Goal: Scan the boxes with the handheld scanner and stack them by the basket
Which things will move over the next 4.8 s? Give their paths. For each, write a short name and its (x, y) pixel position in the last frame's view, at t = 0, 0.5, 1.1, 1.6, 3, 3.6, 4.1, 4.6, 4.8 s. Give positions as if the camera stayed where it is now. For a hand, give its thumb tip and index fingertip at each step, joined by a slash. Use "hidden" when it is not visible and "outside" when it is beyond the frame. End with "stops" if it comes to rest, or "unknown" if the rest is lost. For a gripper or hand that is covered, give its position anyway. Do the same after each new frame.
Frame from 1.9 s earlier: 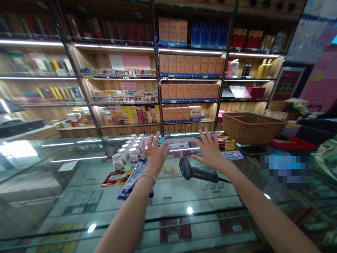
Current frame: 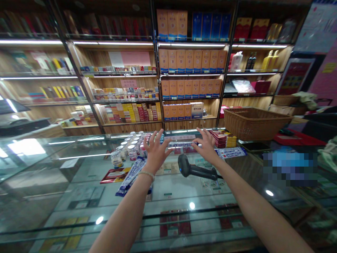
long blue-and-white packet: (181, 145) (182, 145) (182, 144) (184, 141) (233, 140) (233, 147) stops
left hand: (172, 148)/(170, 142) (172, 147)/(170, 143) (171, 147)/(169, 143) (173, 144)/(171, 140) (221, 144)/(220, 140) (223, 152)/(224, 150) (223, 154)/(225, 154) (223, 155)/(226, 151) (223, 157)/(226, 154)
right hand: (192, 143)/(192, 145) (193, 144)/(193, 144) (192, 147)/(193, 141) (195, 142)/(196, 136) (245, 140)/(246, 135) (247, 150)/(244, 146) (247, 153)/(243, 149) (247, 154)/(242, 148) (245, 156)/(243, 153)

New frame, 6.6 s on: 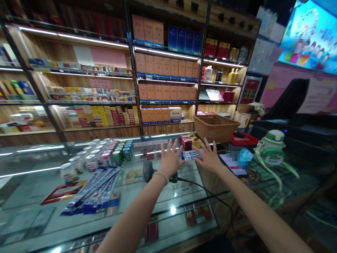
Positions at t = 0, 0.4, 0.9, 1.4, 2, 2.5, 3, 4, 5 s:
long blue-and-white packet: hidden hidden hidden hidden (96, 191) (96, 191) (94, 192) (97, 188) (104, 173)
left hand: (186, 161)/(183, 147) (169, 158)/(167, 144) (137, 162)/(136, 150) (113, 172)/(111, 160) (82, 189)/(82, 178) (82, 201)/(78, 196) (85, 206)/(79, 206) (79, 203)/(81, 193) (87, 183)/(88, 175)
right hand: (193, 159)/(193, 146) (177, 155)/(176, 143) (161, 156)/(162, 148) (144, 164)/(145, 155) (122, 174)/(125, 164) (111, 176)/(112, 168) (112, 179)/(112, 171) (115, 187)/(116, 177) (123, 168)/(124, 165)

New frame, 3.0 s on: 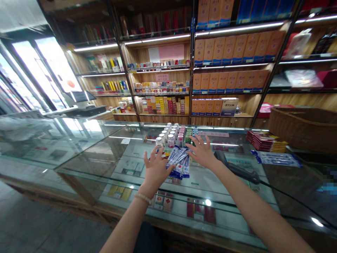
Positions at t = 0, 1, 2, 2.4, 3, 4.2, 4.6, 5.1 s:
long blue-and-white packet: (178, 157) (179, 155) (184, 145) (202, 138) (216, 134) (220, 138) stops
left hand: (174, 165)/(169, 163) (168, 161)/(169, 155) (173, 149)/(174, 144) (188, 141)/(189, 137) (203, 137)/(204, 133) (206, 139)/(206, 139) (207, 139)/(204, 142) (211, 143)/(211, 135)
right hand: (187, 151)/(186, 145) (189, 159)/(189, 151) (197, 145)/(197, 143) (213, 139)/(213, 136) (228, 137)/(227, 133) (229, 141)/(227, 140) (229, 140)/(228, 141) (230, 137)/(228, 141)

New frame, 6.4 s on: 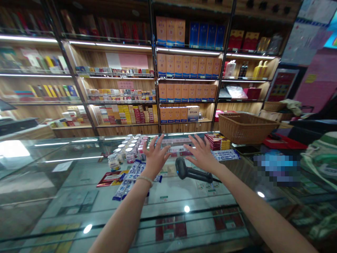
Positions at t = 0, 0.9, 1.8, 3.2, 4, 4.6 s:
right hand: (186, 157)/(184, 146) (188, 177)/(190, 169) (192, 174)/(193, 167) (188, 179)/(189, 172) (186, 154)/(185, 141) (185, 152)/(186, 147)

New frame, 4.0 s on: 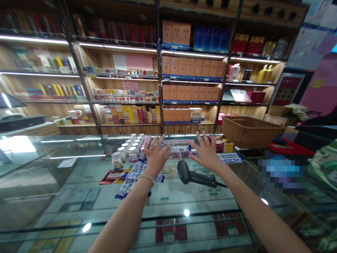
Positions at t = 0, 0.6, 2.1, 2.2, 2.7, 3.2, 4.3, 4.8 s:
long blue-and-white packet: (179, 148) (179, 148) (183, 150) (183, 150) (183, 150) (189, 142) (235, 148) (233, 152)
left hand: (170, 152)/(170, 148) (172, 154)/(173, 149) (174, 153)/(173, 149) (174, 154)/(173, 149) (174, 154)/(173, 148) (177, 147)/(177, 142) (223, 151)/(222, 148) (222, 156)/(224, 155)
right hand: (189, 155)/(188, 141) (188, 153)/(189, 147) (189, 153)/(190, 146) (189, 155)/(191, 145) (191, 152)/(193, 147) (197, 145)/(198, 140) (242, 150)/(242, 145) (240, 158)/(239, 153)

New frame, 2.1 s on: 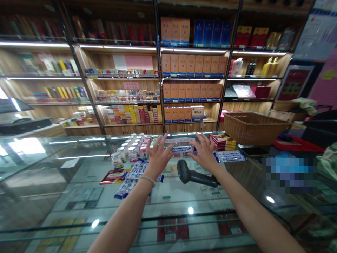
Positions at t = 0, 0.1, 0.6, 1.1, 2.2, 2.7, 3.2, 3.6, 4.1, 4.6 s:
long blue-and-white packet: (182, 149) (182, 149) (183, 149) (187, 141) (237, 146) (235, 151) stops
left hand: (173, 153)/(172, 148) (173, 153)/(172, 148) (174, 153)/(173, 147) (176, 146)/(176, 141) (224, 149)/(223, 146) (224, 155)/(225, 153) (223, 155)/(224, 155) (222, 154)/(224, 154) stops
right hand: (189, 152)/(190, 145) (189, 154)/(191, 144) (191, 151)/(192, 146) (197, 143)/(198, 138) (244, 148)/(244, 143) (243, 156)/(242, 151) (244, 157)/(242, 153) (244, 155)/(240, 151) (243, 156)/(240, 151) (240, 156)/(239, 150)

